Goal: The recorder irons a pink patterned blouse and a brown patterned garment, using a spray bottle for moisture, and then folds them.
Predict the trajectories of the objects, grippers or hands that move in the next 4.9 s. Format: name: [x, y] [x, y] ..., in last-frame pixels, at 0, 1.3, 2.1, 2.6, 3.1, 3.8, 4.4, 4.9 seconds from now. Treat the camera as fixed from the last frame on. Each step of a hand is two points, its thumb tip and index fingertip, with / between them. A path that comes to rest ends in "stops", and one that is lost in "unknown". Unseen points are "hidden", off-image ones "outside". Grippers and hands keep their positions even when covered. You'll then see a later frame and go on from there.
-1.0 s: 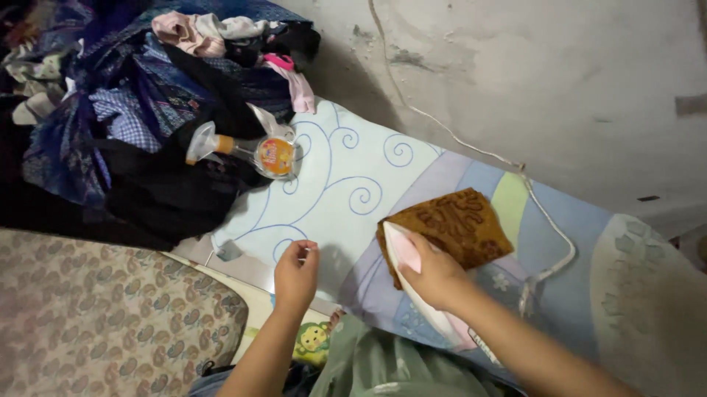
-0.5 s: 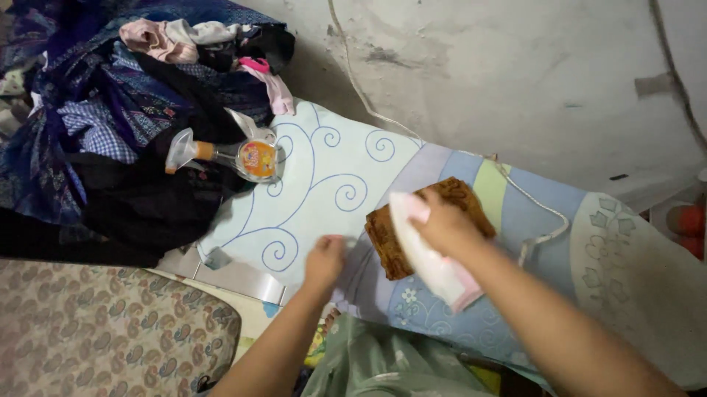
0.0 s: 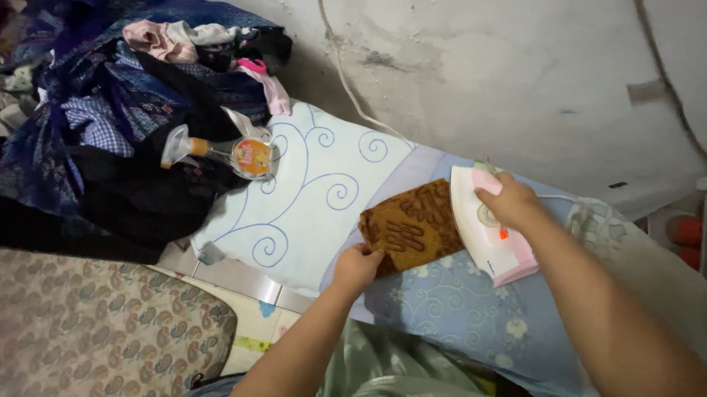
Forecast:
folded brown patterned garment: [411, 227] [439, 244] [11, 335] outside outside outside outside outside
pink and white iron: [490, 226] [561, 260] [443, 325] hidden hidden hidden hidden hidden
left hand: [381, 251]/[371, 255] [378, 247]/[381, 242] [165, 255]/[192, 232] outside outside outside outside outside
right hand: [475, 194]/[498, 176] [510, 289]/[513, 261] [279, 240]/[239, 249] outside outside outside outside outside

